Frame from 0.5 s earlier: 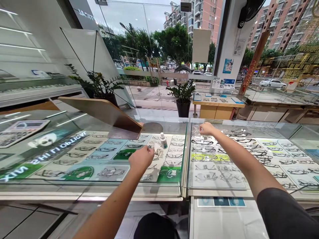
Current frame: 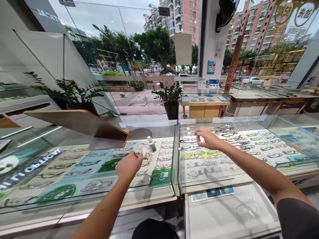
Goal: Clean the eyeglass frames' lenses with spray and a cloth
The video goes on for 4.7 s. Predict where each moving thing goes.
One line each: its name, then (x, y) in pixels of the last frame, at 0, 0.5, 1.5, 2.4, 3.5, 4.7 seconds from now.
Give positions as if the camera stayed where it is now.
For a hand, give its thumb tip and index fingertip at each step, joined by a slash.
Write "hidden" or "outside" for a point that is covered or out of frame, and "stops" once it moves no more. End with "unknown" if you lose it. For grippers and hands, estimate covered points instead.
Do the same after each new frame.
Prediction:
dark-framed eyeglasses: hidden hidden hidden hidden (241, 147) (197, 128)
white counter drawer: (229, 211) (234, 222) (226, 201) (225, 200) (224, 199) hidden
left hand: (139, 154)/(136, 159) (136, 155)/(135, 157) (139, 155)/(138, 157) (138, 154)/(137, 158) (136, 153)/(131, 154) (196, 128)/(194, 130)
right hand: (199, 141)/(199, 142) (212, 233)/(206, 210) (226, 173)/(223, 169) (225, 176)/(228, 168) (238, 150)/(241, 156) (200, 130)/(195, 129)

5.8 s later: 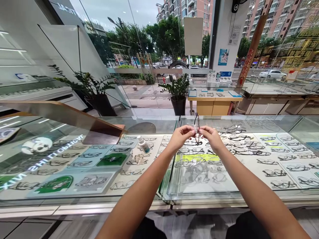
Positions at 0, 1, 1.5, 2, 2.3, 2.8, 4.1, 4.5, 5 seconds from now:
dark-framed eyeglasses: (197, 129) (206, 127) (201, 130) (201, 129) (210, 124) (221, 123) (201, 133) (198, 136) (201, 133)
small white spray bottle: (144, 145) (144, 145) (144, 145) (144, 145) (144, 145) (144, 145) (175, 130) (183, 134) (184, 137)
left hand: (198, 131)/(194, 131) (181, 123)/(180, 121) (198, 130)/(194, 132) (197, 129)/(192, 132) (193, 126)/(190, 128) (147, 138)/(133, 132) (167, 116)/(177, 137) (184, 125)/(183, 141) (192, 132)/(183, 142)
right hand: (198, 129)/(198, 130) (206, 127)/(210, 129) (204, 130)/(207, 132) (204, 128)/(206, 130) (212, 121)/(213, 122) (227, 115)/(227, 117) (196, 134)/(201, 137) (194, 138)/(197, 141) (197, 135)/(198, 138)

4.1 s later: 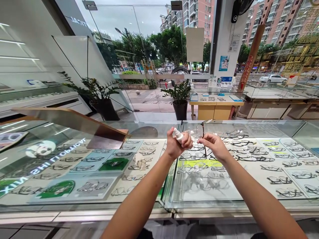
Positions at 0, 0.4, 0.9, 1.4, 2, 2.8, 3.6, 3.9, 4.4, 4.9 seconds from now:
dark-framed eyeglasses: (203, 139) (200, 142) (203, 139) (208, 135) (211, 133) (223, 130) (220, 129) (220, 128) (215, 130) (212, 132)
small white spray bottle: (178, 136) (186, 140) (187, 143) (180, 131) (162, 134) stops
beige cleaning cloth: (140, 161) (140, 161) (140, 161) (140, 161) (140, 161) hidden (154, 145) (186, 139) (194, 139) (194, 138)
left hand: (170, 122)/(180, 142) (187, 131)/(185, 147) (195, 137)/(185, 148) (186, 129)/(181, 136) (167, 134)/(164, 132) (154, 128)/(145, 125) (149, 140)/(152, 134) (183, 126)/(184, 124) (191, 133)/(194, 128) (197, 132)/(195, 131)
right hand: (199, 140)/(203, 143) (197, 144)/(200, 147) (199, 141)/(201, 143) (207, 134)/(207, 136) (210, 131)/(210, 134) (223, 129)/(223, 131) (220, 130)/(219, 131) (218, 128)/(218, 129) (213, 131)/(213, 133) (210, 132)/(211, 134)

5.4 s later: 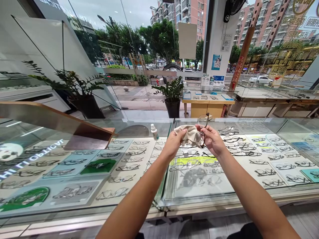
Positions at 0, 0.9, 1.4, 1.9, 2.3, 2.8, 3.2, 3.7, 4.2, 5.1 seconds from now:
beige cleaning cloth: (191, 135) (196, 138) (195, 147) (195, 148) (197, 148) (196, 145) (196, 145) (198, 145) (197, 146) (195, 145)
left hand: (189, 128)/(190, 127) (193, 137)/(193, 138) (203, 144)/(197, 145) (204, 147)/(201, 146) (205, 146)/(201, 145) (202, 140)/(199, 141) (199, 135)/(197, 144) (204, 142)/(201, 140) (206, 146)/(201, 142) (198, 136)/(198, 138)
right hand: (202, 129)/(203, 131) (203, 129)/(204, 131) (201, 133)/(200, 132) (202, 134)/(201, 134) (201, 134)/(199, 133) (200, 134)/(199, 134) (200, 133)/(199, 135) (202, 132)/(201, 133) (202, 132)/(200, 134) (199, 134)/(195, 134)

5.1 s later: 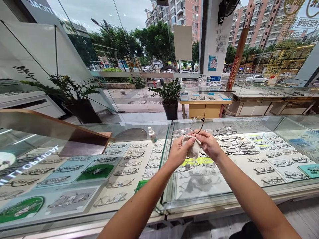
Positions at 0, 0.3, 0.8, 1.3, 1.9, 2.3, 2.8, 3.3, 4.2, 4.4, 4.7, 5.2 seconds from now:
dark-framed eyeglasses: (199, 131) (199, 131) (200, 131) (200, 131) (198, 131) (199, 131) (199, 130) (199, 132) (196, 137) (194, 140) stops
beige cleaning cloth: (192, 147) (194, 149) (195, 146) (194, 147) (193, 145) (194, 145) (193, 145) (193, 146) (181, 140) (183, 141) (184, 139) (185, 139)
left hand: (196, 138)/(195, 139) (195, 137)/(194, 147) (202, 147)/(200, 144) (201, 143)/(197, 143) (193, 135)/(194, 143) (198, 142)/(198, 143) (200, 144)/(198, 142) (192, 135)/(191, 145) (175, 126)/(181, 136) (174, 125)/(181, 135) (180, 127)/(184, 133) (192, 138)/(189, 133)
right hand: (196, 136)/(192, 135) (198, 134)/(197, 134) (199, 132)/(199, 133) (197, 133)/(198, 135) (196, 134)/(198, 134) (199, 132)/(198, 132) (198, 133)/(198, 133) (196, 135)/(195, 133) (193, 139)/(196, 141) (191, 142)/(195, 144) (189, 143)/(193, 146) (191, 141)/(193, 144)

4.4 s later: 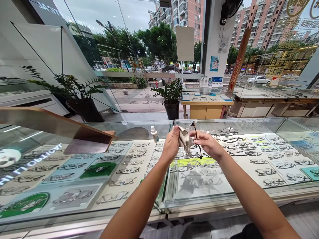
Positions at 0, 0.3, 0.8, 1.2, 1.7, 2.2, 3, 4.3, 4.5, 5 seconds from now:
left hand: (177, 125)/(183, 134) (183, 126)/(186, 132) (195, 138)/(191, 132) (197, 139)/(192, 133) (197, 139)/(190, 137) (194, 135)/(188, 137) (194, 137)/(191, 130) (196, 139)/(188, 135) (194, 136)/(187, 137) (188, 130)/(187, 136)
right hand: (194, 142)/(197, 144) (191, 143)/(195, 145) (193, 141)/(196, 144) (194, 141)/(194, 144) (193, 144)/(188, 145) (190, 146)/(189, 147) (194, 140)/(196, 142) stops

